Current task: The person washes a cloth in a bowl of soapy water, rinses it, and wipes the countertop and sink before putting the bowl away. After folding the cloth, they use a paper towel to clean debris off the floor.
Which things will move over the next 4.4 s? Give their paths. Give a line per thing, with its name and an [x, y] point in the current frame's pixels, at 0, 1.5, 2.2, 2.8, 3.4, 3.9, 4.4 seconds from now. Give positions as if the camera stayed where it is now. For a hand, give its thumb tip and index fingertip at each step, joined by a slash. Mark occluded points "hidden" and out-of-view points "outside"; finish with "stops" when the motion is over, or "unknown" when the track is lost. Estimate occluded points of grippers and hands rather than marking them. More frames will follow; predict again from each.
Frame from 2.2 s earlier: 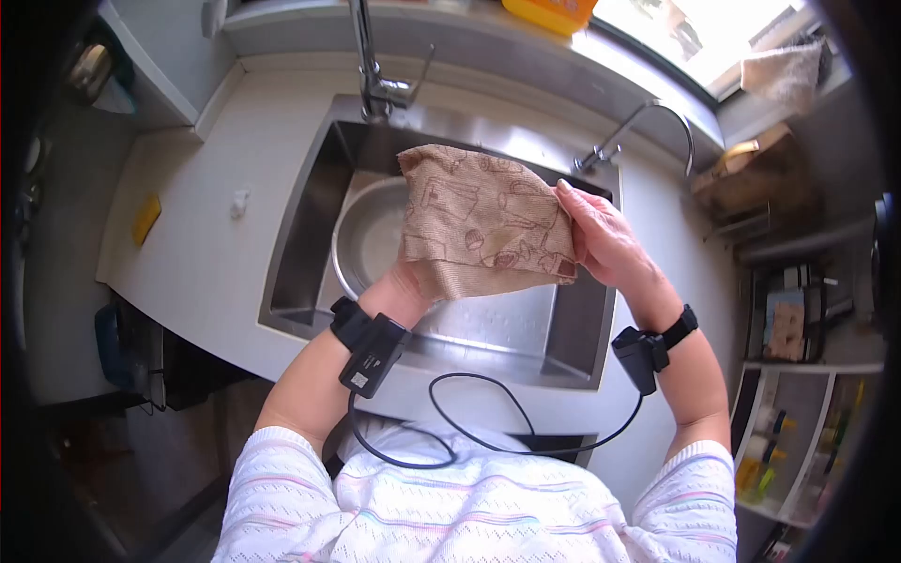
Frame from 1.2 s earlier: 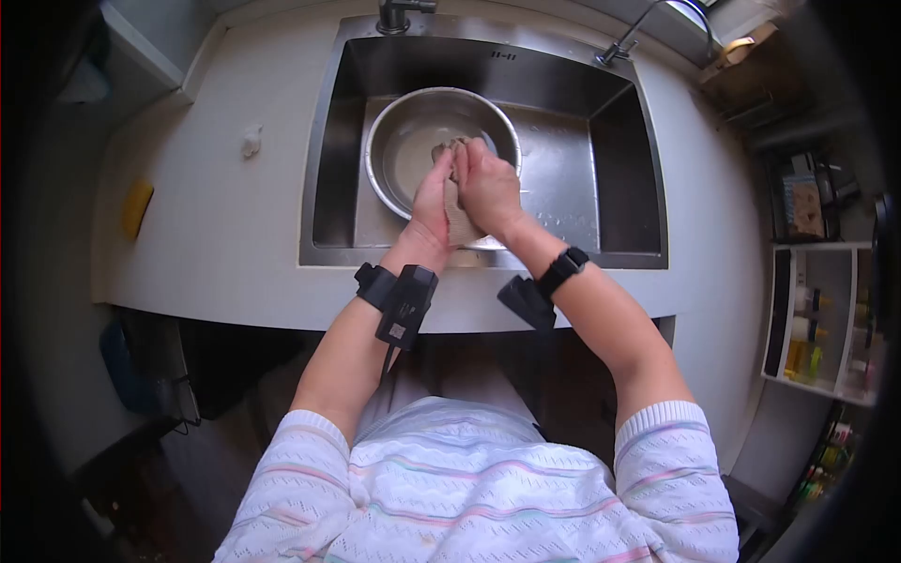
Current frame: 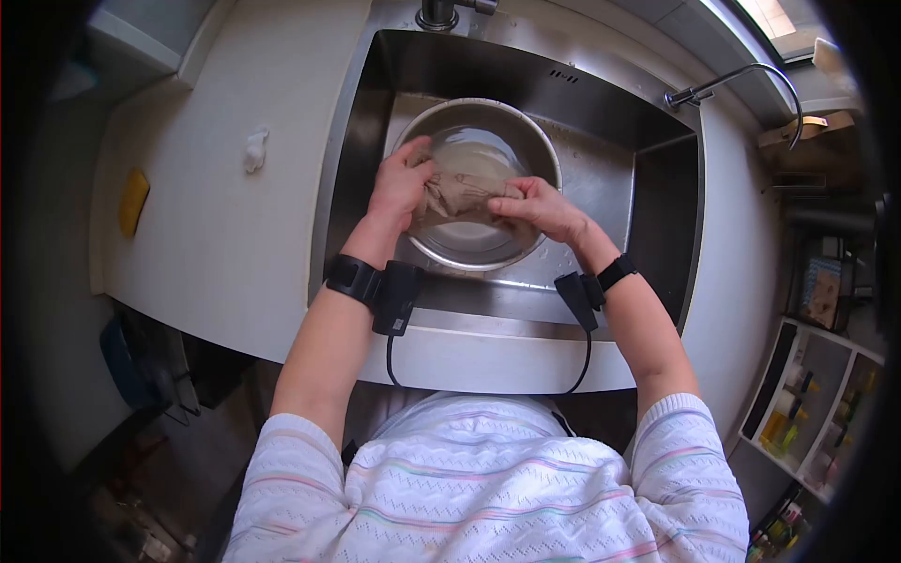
beige patterned cloth: [462, 201] [484, 192] [484, 182] [468, 197] [467, 200] [461, 197] [504, 173]
left hand: [437, 156]/[432, 147] [474, 155]/[481, 157] [454, 171]/[457, 153] [459, 168]/[468, 176] [450, 176]/[459, 178] [463, 171]/[470, 180] [463, 157]/[465, 148]
right hand: [492, 206]/[487, 205] [505, 155]/[508, 170] [506, 185]/[505, 192] [462, 158]/[467, 173] [457, 158]/[462, 171] [461, 159]/[466, 174] [531, 148]/[533, 170]

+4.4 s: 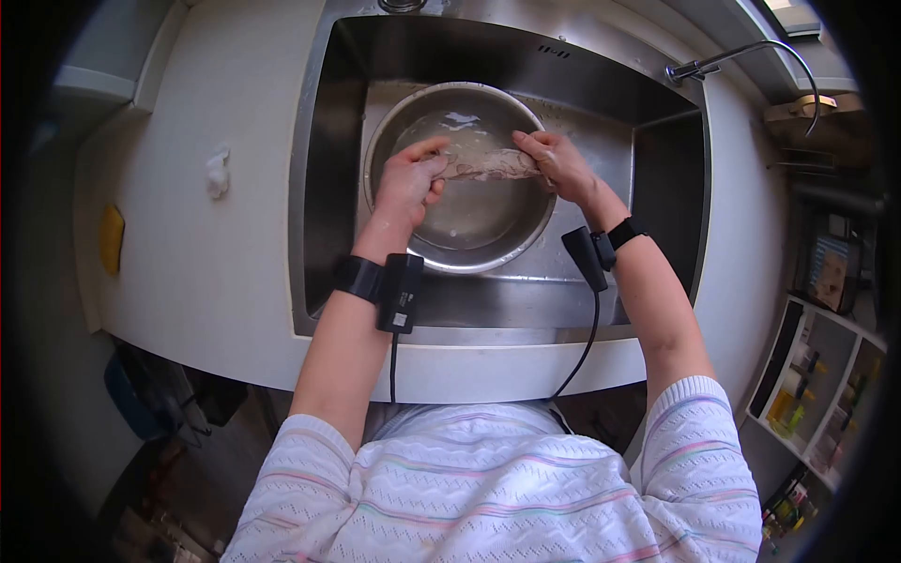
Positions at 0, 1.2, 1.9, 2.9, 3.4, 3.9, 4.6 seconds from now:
beige patterned cloth: [487, 165] [423, 195] [417, 191] [406, 187] [448, 179] [436, 196] [455, 183]
left hand: [439, 151]/[442, 139] [419, 157]/[428, 164] [426, 161]/[434, 169] [423, 157]/[431, 155] [417, 161]/[420, 166] [423, 169]/[430, 169] [424, 165]/[415, 157]
right hand: [517, 134]/[520, 158] [411, 175]/[418, 182] [407, 176]/[415, 184] [401, 170]/[409, 167] [475, 167]/[470, 164] [422, 159]/[425, 162] [475, 177]/[465, 175]

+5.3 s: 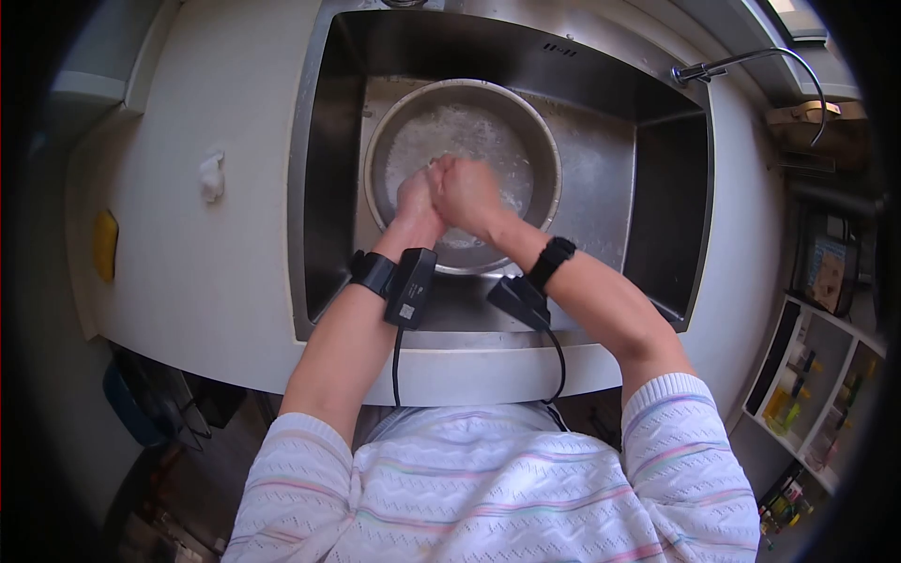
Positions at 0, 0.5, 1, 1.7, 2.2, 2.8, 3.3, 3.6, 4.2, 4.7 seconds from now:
beige patterned cloth: [436, 176] [433, 189] [457, 179] [461, 175] [426, 173] [452, 181] [517, 278] [604, 285] [641, 275] [586, 249]
left hand: [426, 162]/[433, 160] [433, 163]/[438, 172] [415, 151]/[415, 160] [425, 165]/[431, 169] [450, 173]/[452, 166] [378, 138]/[364, 119] [385, 152]/[374, 134] stops
right hand: [433, 168]/[441, 175] [432, 171]/[437, 179] [467, 174]/[469, 167] [470, 178]/[477, 173] [417, 163]/[414, 155] [457, 195]/[453, 190] [565, 310]/[542, 304] [642, 295]/[628, 296] [663, 292]/[663, 296] [605, 237]/[591, 232]

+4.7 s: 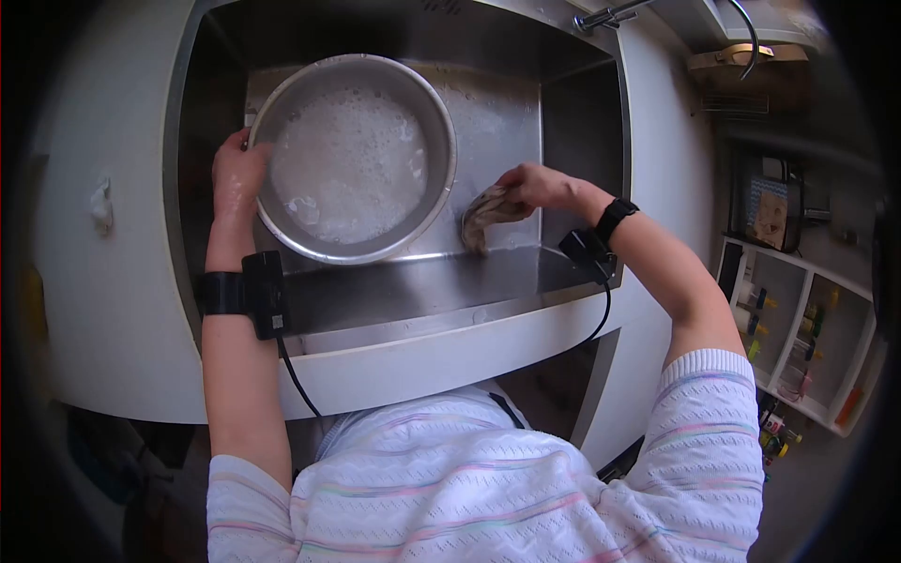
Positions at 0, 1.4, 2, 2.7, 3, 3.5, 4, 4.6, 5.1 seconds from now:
beige patterned cloth: [491, 214] [503, 75] [490, 114] [495, 121] [527, 93] [525, 217] [478, 173] [359, 154] [328, 174]
left hand: [264, 146]/[255, 130] [265, 147]/[251, 128] [265, 151]/[245, 132] [268, 151]/[253, 131] [269, 148]/[254, 129] [265, 149]/[258, 133] [274, 156]/[268, 142] [316, 136]/[301, 141] [308, 153]/[317, 146]
right hand: [510, 199]/[495, 195] [512, 65]/[513, 70] [495, 132]/[496, 124] [516, 137]/[511, 132] [553, 112]/[553, 112] [546, 247]/[536, 247] [516, 159]/[475, 156] [370, 159]/[380, 150] [329, 146]/[333, 143]

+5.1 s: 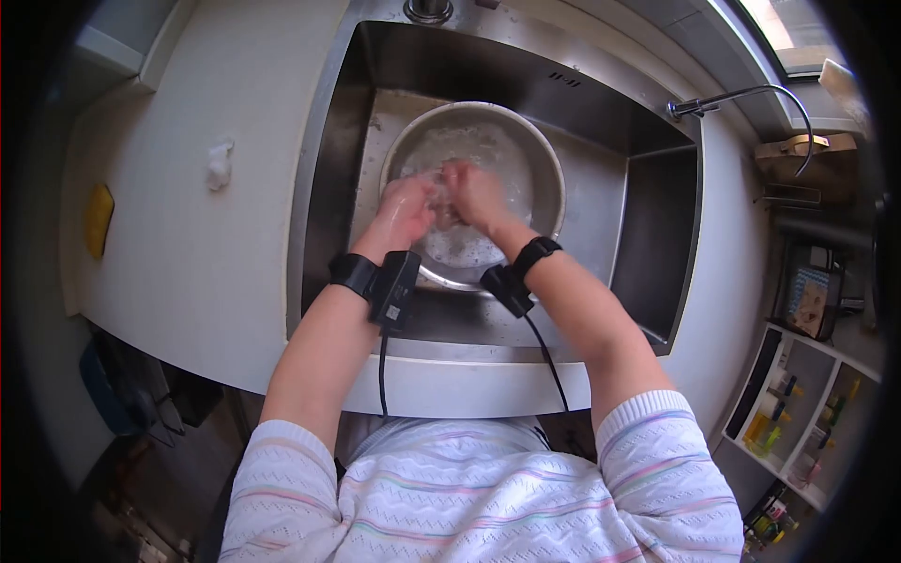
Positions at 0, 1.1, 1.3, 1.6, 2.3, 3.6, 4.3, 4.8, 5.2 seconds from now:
beige patterned cloth: [442, 203] [367, 141] [362, 215] [356, 260] [460, 198] [408, 206] [402, 202] [405, 206] [496, 223]
round steel bowl: [472, 196] [472, 196] [472, 196] [472, 196] [472, 196] [514, 195] [617, 225] [533, 208] [454, 170]
left hand: [429, 179]/[436, 175] [321, 156]/[323, 133] [321, 154]/[325, 130] [340, 162]/[343, 141] [432, 183]/[430, 168] [410, 163]/[404, 158] [420, 187]/[401, 158] [410, 189]/[413, 166] [493, 204]/[504, 185]
right hand: [448, 178]/[451, 176] [341, 178]/[338, 178] [349, 260]/[349, 257] [350, 301]/[350, 295] [486, 209]/[488, 195] [599, 201]/[594, 191] [645, 173]/[638, 159] [612, 189]/[601, 154] [527, 235]/[525, 175]

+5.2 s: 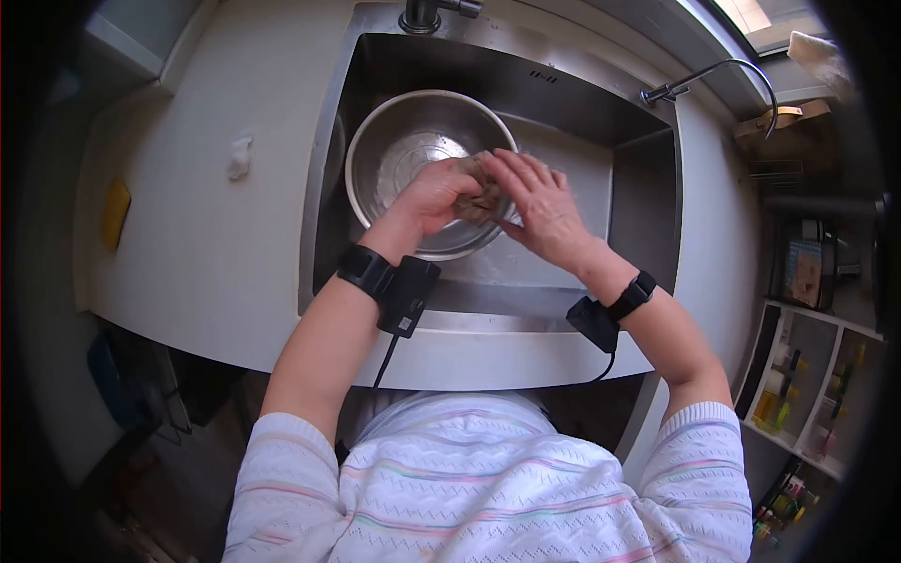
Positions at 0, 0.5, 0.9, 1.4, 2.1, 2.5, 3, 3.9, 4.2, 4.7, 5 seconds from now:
beige patterned cloth: [480, 190] [562, 229] [532, 207] [492, 180] [521, 186] [521, 186] [457, 222] [428, 184] [404, 186] [408, 203] [400, 192]
chrome faucet spout: [420, 13] [420, 13] [420, 13] [420, 13] outside outside stops
chrome faucet lever: [469, 8] [469, 8] [469, 8] [469, 8] outside [510, 11] outside stops
left hand: [479, 184]/[488, 168] [561, 254]/[569, 244] [546, 255]/[539, 253] [446, 133]/[438, 101] unknown
right hand: [512, 211]/[506, 156] [564, 233]/[566, 214] [548, 261]/[551, 248] [488, 200]/[489, 167] outside [539, 19]/outside [459, 213]/[449, 202] [453, 179]/[460, 169] [409, 195]/[408, 183] [430, 208]/[422, 192] [411, 182]/[410, 184]

